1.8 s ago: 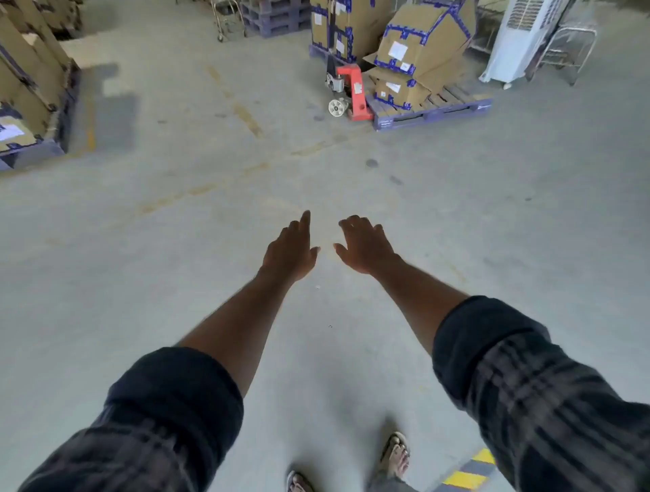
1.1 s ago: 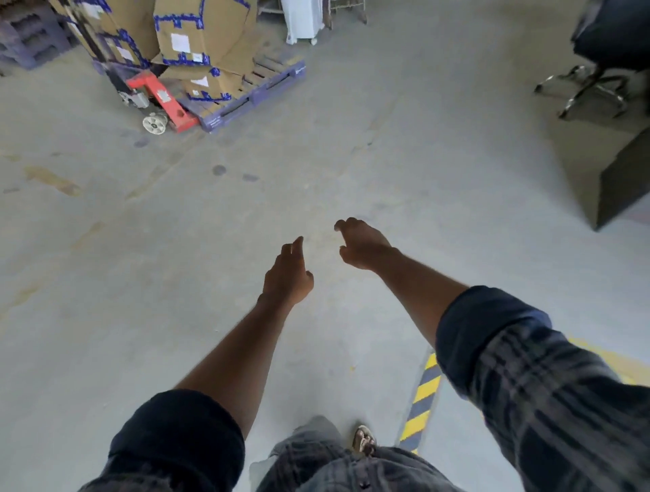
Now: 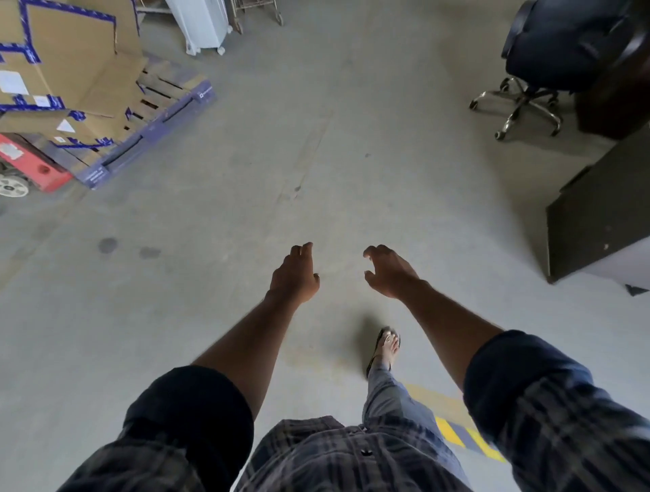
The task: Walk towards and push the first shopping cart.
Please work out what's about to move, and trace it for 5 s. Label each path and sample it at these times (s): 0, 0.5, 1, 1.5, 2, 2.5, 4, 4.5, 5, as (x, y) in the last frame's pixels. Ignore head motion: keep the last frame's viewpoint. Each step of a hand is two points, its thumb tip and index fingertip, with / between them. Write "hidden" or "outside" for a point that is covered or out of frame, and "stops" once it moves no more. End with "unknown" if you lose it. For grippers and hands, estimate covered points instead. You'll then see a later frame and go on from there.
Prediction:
left hand: (314, 272)/(307, 243) (382, 145)/(374, 125) (404, 68)/(402, 73) (412, 15)/(412, 17) outside outside outside outside outside
right hand: (368, 270)/(366, 254) (422, 147)/(418, 137) (428, 64)/(432, 69) (437, 15)/(437, 17) outside outside outside outside outside

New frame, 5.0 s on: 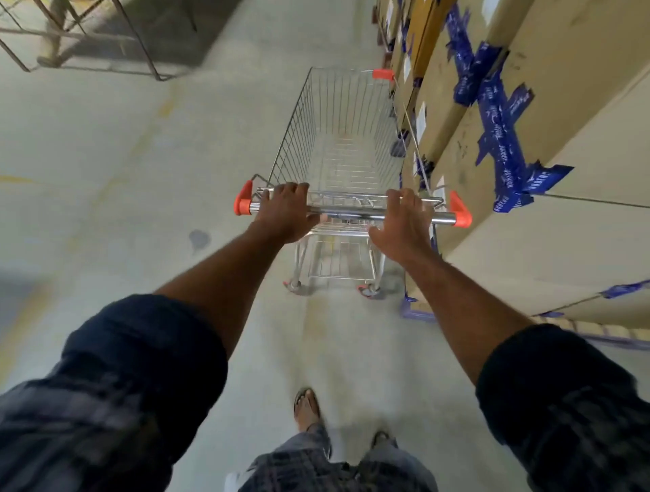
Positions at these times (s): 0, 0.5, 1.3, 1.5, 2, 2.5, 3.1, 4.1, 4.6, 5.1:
wire shopping cart with red handle caps: (345, 172) (353, 171) (263, 250) (214, 312) outside outside hidden hidden hidden hidden
left hand: (323, 214)/(302, 192) (347, 220)/(319, 234) (295, 311)/(267, 344) (258, 378)/(232, 417) outside outside unknown
right hand: (372, 230)/(391, 204) (410, 227)/(411, 223) (350, 269)/(349, 261) (314, 308)/(313, 301) outside outside outside unknown

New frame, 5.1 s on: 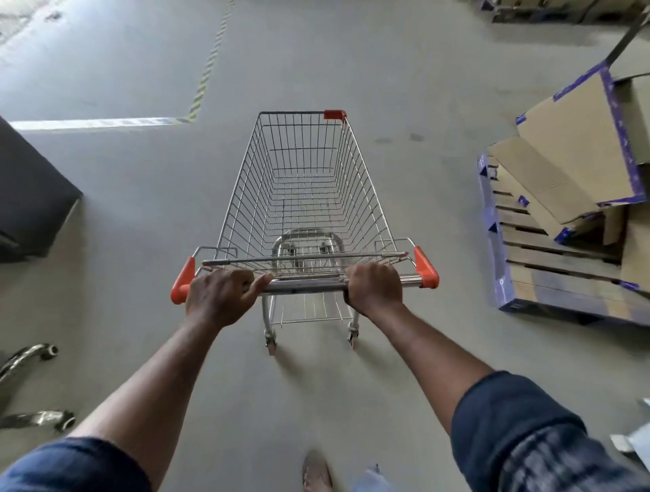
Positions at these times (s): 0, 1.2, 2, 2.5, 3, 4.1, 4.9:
wire shopping cart with red handle caps: (307, 215) outside outside outside outside outside outside
left hand: (268, 275)/(241, 291) (278, 48)/(263, 59) outside outside outside outside outside
right hand: (357, 281)/(355, 281) (320, 60)/(320, 65) outside/(303, 2) outside outside outside outside

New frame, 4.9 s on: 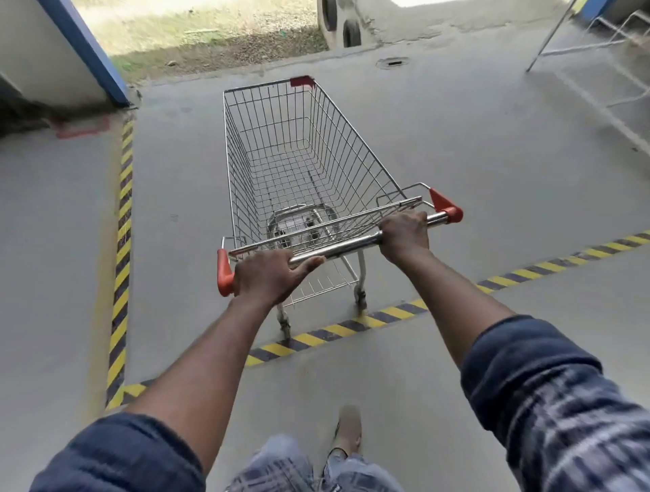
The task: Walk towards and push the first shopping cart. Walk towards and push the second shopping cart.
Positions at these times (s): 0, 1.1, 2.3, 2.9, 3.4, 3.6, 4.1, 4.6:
wire shopping cart with red handle caps: (300, 188) (217, 92) (252, 247) (252, 247) hidden hidden hidden hidden
left hand: (321, 260)/(284, 272) (233, 163)/(206, 177) outside outside unknown
right hand: (392, 233)/(389, 235) (304, 169)/(303, 163) (241, 465)/(239, 422) outside outside unknown

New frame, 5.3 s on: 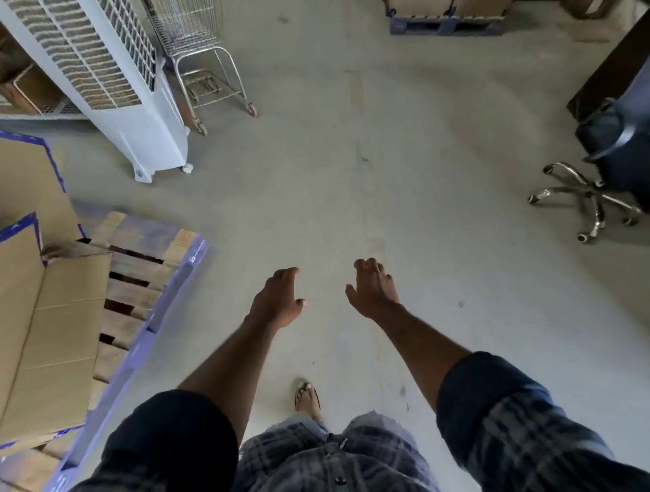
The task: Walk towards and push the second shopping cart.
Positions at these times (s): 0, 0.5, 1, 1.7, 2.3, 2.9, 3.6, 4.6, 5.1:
wire shopping cart with taped handle: (198, 51) (198, 51) (198, 51) (198, 51) (198, 51) outside outside outside (354, 7)
left hand: (302, 299)/(294, 268) (304, 164)/(297, 145) (299, 78)/(291, 65) (239, 12)/(226, 3) outside outside outside outside (325, 27)/(323, 33)
right hand: (350, 286)/(358, 270) (339, 155)/(345, 146) (326, 74)/(329, 68) (254, 12)/(257, 7) outside outside outside (312, 7)/(314, 10) (355, 49)/(357, 53)

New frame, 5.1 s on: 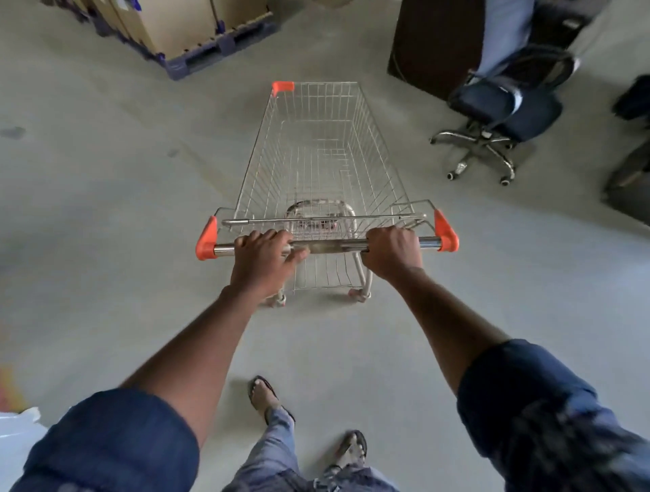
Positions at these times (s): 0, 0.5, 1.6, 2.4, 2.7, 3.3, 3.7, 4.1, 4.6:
wire shopping cart with taped handle: (320, 188) (472, 230) outside outside outside outside outside outside outside
left hand: (306, 250)/(288, 247) (462, 300)/(439, 284) outside outside outside outside outside outside unknown
right hand: (376, 248)/(375, 247) (532, 334)/(532, 339) outside outside outside outside outside outside unknown

